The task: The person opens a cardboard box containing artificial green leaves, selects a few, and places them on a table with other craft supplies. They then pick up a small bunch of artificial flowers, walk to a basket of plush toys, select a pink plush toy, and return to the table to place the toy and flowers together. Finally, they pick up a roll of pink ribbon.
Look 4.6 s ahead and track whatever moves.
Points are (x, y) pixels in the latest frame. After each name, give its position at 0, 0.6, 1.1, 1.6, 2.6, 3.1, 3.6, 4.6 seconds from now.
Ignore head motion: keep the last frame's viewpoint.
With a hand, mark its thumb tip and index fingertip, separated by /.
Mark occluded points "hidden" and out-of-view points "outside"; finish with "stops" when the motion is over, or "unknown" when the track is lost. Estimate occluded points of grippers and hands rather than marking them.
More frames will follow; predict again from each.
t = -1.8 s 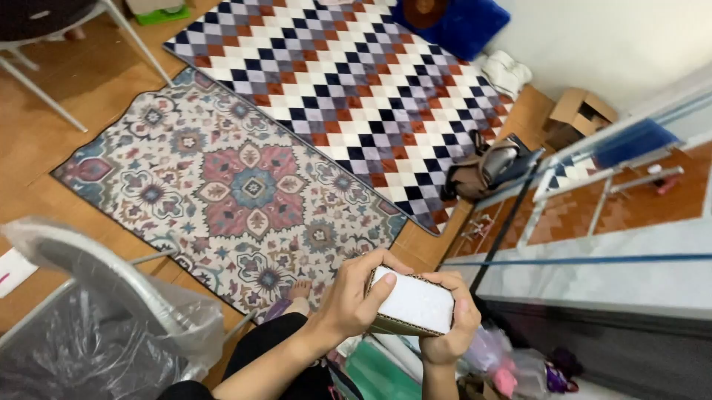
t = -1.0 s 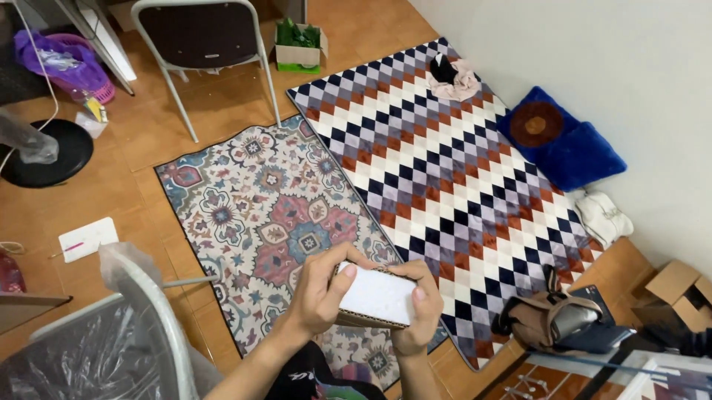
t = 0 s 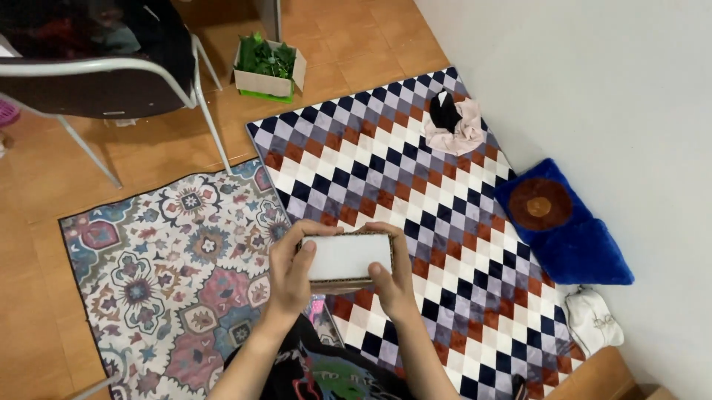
cardboard-wrapped white foam block: (346, 262) outside outside (288, 63) (305, 77) (334, 87) (337, 80) (333, 81)
open cardboard box of green leaves: (267, 67) (267, 67) (267, 67) (264, 61) (343, 81) (343, 79) (344, 80) (342, 63)
left hand: (310, 238)/(337, 234) outside outside (272, 59)/(264, 61) (291, 79)/(286, 78) (333, 94)/(332, 89) (334, 87)/(329, 80) (335, 64)/(336, 66)
right hand: (371, 264)/(367, 223) (440, 6)/(427, 18) outside (311, 66)/(301, 60) (371, 88)/(363, 79) (371, 69)/(369, 68) (370, 64)/(368, 61) (345, 55)/(346, 53)

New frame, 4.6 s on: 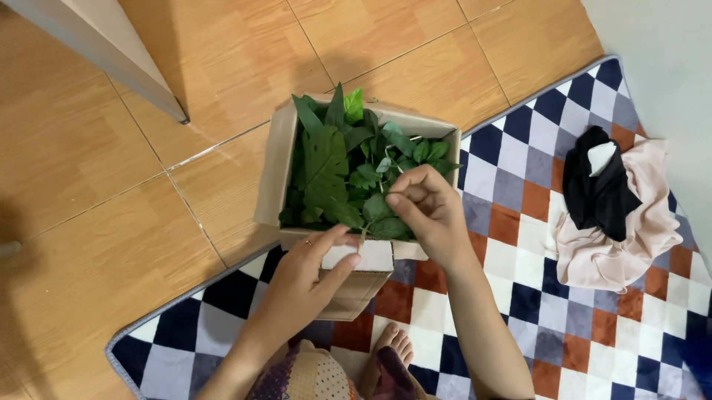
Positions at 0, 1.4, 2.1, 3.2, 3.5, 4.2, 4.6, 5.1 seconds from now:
bunch of green leaf stems: (378, 213) (318, 205) (301, 212) (246, 205) (242, 199) (287, 206) (323, 213) (277, 198)
left hand: (354, 260)/(352, 228) (319, 241)/(325, 238) (309, 241)/(327, 238) (246, 239)/(254, 240) (261, 241)/(265, 236) (298, 244)/(318, 243) (329, 238)/(348, 253) (283, 231)/(308, 235)
right hand: (392, 196)/(397, 196) (441, 188)/(439, 194) (316, 240)/(309, 222) (370, 202)/(368, 181) (391, 184)/(397, 183) (429, 183)/(430, 179) (368, 208)/(367, 205) (354, 294)/(352, 224)

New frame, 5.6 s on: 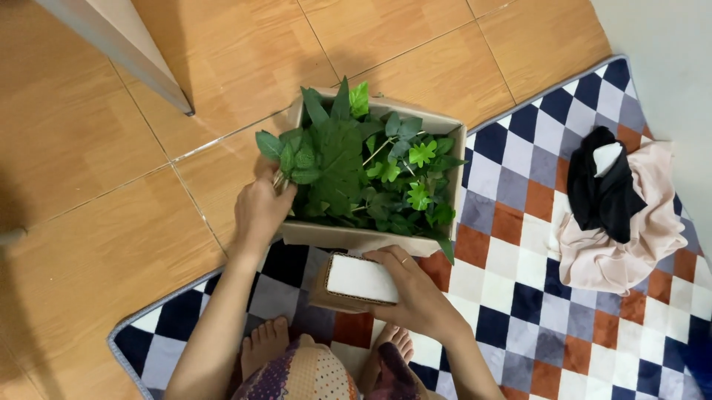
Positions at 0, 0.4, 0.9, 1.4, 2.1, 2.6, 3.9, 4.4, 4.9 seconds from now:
cardboard-wrapped white foam block: (354, 284) (344, 288) (361, 255) hidden hidden hidden hidden hidden hidden
open cardboard box of green leaves: (376, 169) (233, 166) (190, 162) (190, 162) hidden hidden hidden hidden hidden
bunch of green leaf stems: (289, 159) (133, 184) (340, 214) outside hidden hidden hidden hidden hidden
left hand: (291, 185)/(281, 172) (141, 211)/(143, 228) (259, 217)/(261, 232) outside unknown
right hand: (372, 308)/(363, 258) (369, 308)/(356, 262) (385, 258)/(394, 191) outside unknown

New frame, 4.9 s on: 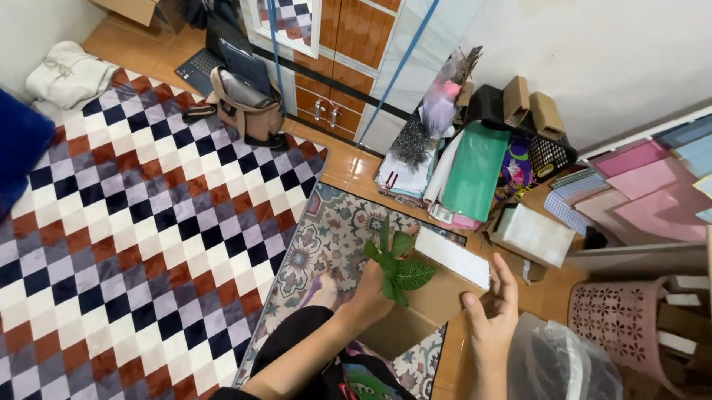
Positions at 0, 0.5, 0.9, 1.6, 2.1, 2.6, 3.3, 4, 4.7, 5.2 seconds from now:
cardboard-wrapped white foam block: (428, 293) (538, 188) (605, 208) outside outside outside outside stops
bunch of green leaf stems: (396, 264) (532, 167) (596, 195) outside outside outside outside outside outside outside
left hand: (420, 264)/(428, 252) (551, 151)/(553, 164) (609, 190)/(607, 192) outside outside outside outside outside outside outside
right hand: (468, 293)/(497, 260) (584, 204)/(605, 197) (666, 238)/(671, 239) outside outside outside outside outside outside outside

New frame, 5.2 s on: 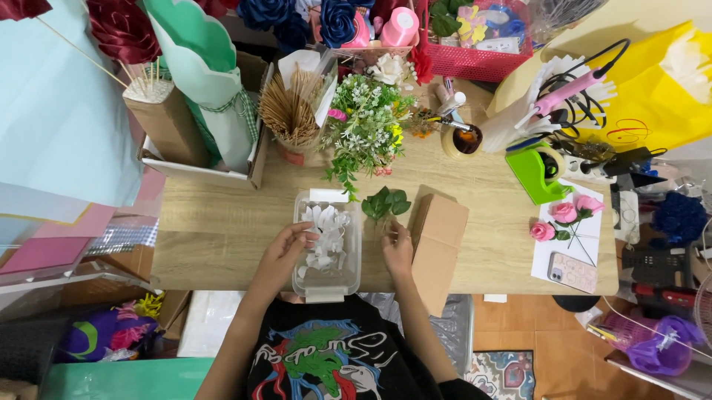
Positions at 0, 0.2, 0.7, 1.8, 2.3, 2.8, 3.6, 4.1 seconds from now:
left hand: (302, 240)/(312, 223) (299, 239)/(308, 223) (309, 226)/(318, 208) (376, 174)/(377, 145) (372, 179)/(379, 144) (370, 179)/(376, 158) (375, 182)/(383, 163) (387, 165)/(392, 152)
right hand: (386, 239)/(392, 223) (390, 218)/(389, 209) (387, 157)/(397, 139) (404, 145)/(401, 143) (385, 141)/(387, 139) (397, 137)/(395, 137) (409, 143)/(408, 140) (398, 120)/(391, 107)

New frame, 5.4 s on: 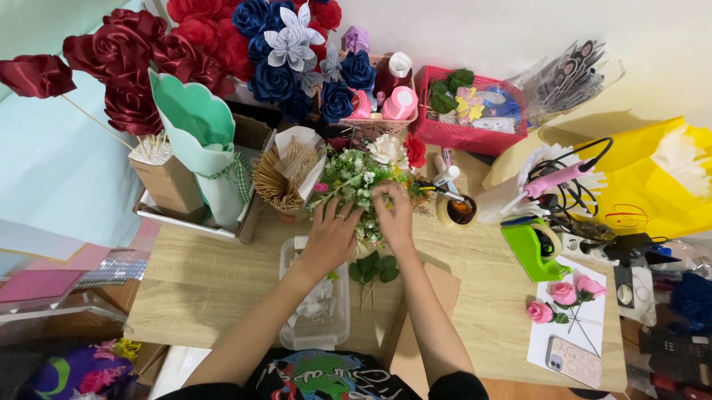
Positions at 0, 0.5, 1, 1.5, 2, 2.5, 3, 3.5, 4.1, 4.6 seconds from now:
small bunch of white flower sprigs: (373, 191) (381, 188) (394, 181) (441, 184) (414, 225) (414, 255) (402, 250) (404, 257) stops
left hand: (352, 233)/(361, 211) (359, 230)/(365, 211) (355, 212)/(356, 185) (384, 223)/(383, 187) (395, 262)/(397, 270) (385, 282)/(389, 293) (375, 277)/(386, 280) (378, 284)/(387, 293) (377, 277)/(386, 276) (379, 285)/(381, 287)
right hand: (377, 190)/(373, 191) (400, 195)/(397, 198) (407, 187)/(403, 189) (450, 195)/(450, 196) (433, 230)/(431, 232) (389, 270)/(382, 265) (421, 275)/(407, 275) (403, 288)/(416, 277) (398, 279)/(397, 282) (387, 276)/(386, 272)

